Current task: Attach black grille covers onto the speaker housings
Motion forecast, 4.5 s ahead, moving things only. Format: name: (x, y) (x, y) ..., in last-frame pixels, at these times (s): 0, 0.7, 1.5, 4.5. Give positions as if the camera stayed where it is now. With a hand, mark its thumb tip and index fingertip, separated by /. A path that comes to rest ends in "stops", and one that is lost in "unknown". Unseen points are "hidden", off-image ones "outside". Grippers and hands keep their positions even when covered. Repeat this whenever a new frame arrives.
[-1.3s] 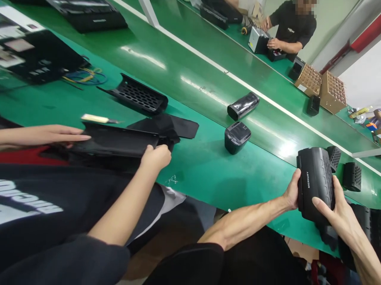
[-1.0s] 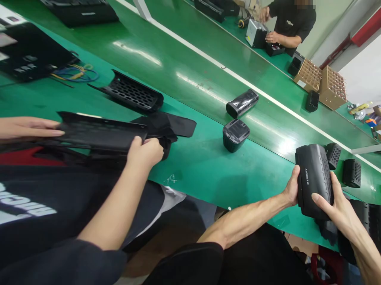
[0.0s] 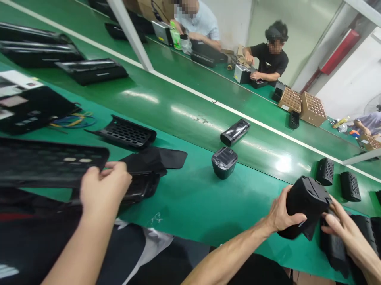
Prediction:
black speaker housing: (304, 207) (288, 219) (288, 225) (318, 166)
black speaker housing: (235, 132) (235, 132) (235, 132) (325, 226)
black grille cover: hidden hidden (219, 197) (266, 210)
left hand: (293, 203)/(296, 189) (267, 212)/(261, 192) (267, 210)/(260, 203) (256, 201)/(266, 203)
right hand: (322, 211)/(323, 194) (305, 242)/(312, 207) (300, 229)/(292, 226) (349, 234)/(309, 218)

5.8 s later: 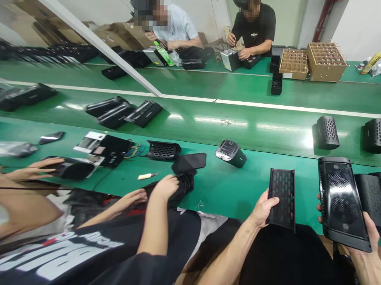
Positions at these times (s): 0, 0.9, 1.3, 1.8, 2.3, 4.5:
black speaker housing: (342, 202) (356, 184) (328, 192) (319, 196) (324, 194) (304, 171)
black grille cover: (282, 199) (284, 189) (278, 188) (273, 190) (279, 192) hidden
left hand: (281, 200)/(281, 190) (270, 178)/(285, 181) (263, 176)/(284, 180) (259, 176)/(284, 180) (278, 192)/(278, 186) (284, 160)/(301, 157)
right hand: (363, 208)/(334, 196) (371, 193)/(340, 178) (343, 196)/(333, 185) (326, 199)/(330, 177) (328, 196)/(333, 178) (303, 175)/(318, 151)

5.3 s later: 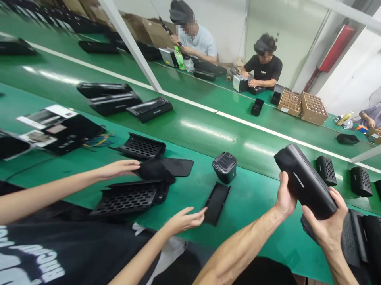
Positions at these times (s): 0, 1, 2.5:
black speaker housing: (305, 181) (291, 205) (283, 227)
left hand: (283, 172)/(296, 171) (280, 188)/(285, 184) (272, 206)/(266, 202)
right hand: (304, 205)/(331, 192) (320, 223)/(334, 196) (302, 228)/(294, 233)

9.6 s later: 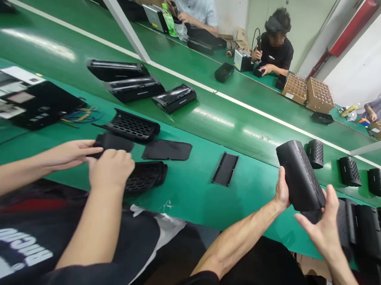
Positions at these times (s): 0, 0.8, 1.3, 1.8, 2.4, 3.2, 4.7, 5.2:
black speaker housing: (301, 176) (319, 191) (307, 183) (304, 212) (305, 207) (293, 215) (287, 160) (302, 149)
black grille cover: (226, 169) (226, 169) (226, 169) (226, 169) (226, 169) (226, 169) (226, 167) (216, 174)
right hand: (298, 204)/(328, 180) (316, 215)/(341, 196) (306, 221)/(323, 201) (327, 222)/(319, 185) (314, 212)/(313, 200) (307, 216)/(299, 210) (293, 168)/(288, 171) (300, 158)/(294, 163)

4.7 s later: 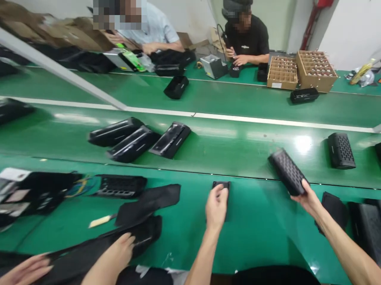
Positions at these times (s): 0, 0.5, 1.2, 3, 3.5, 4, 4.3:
black speaker housing: (289, 172) (307, 149) stops
black speaker housing: (171, 140) (171, 140) (171, 140) (311, 195) (319, 216) (329, 243) (337, 263)
black grille cover: (221, 196) (219, 201) (260, 222) (245, 232) (280, 233) (280, 234) (284, 237)
left hand: (224, 191)/(221, 186) (208, 203)/(211, 202) (240, 227)/(246, 225) (213, 238)/(246, 236) (260, 226)/(298, 239) (257, 235)/(290, 241) (261, 237)/(289, 242)
right hand: (298, 179)/(295, 182) (307, 160)/(301, 167) (266, 227)/(264, 218) (328, 200)/(296, 184) unknown

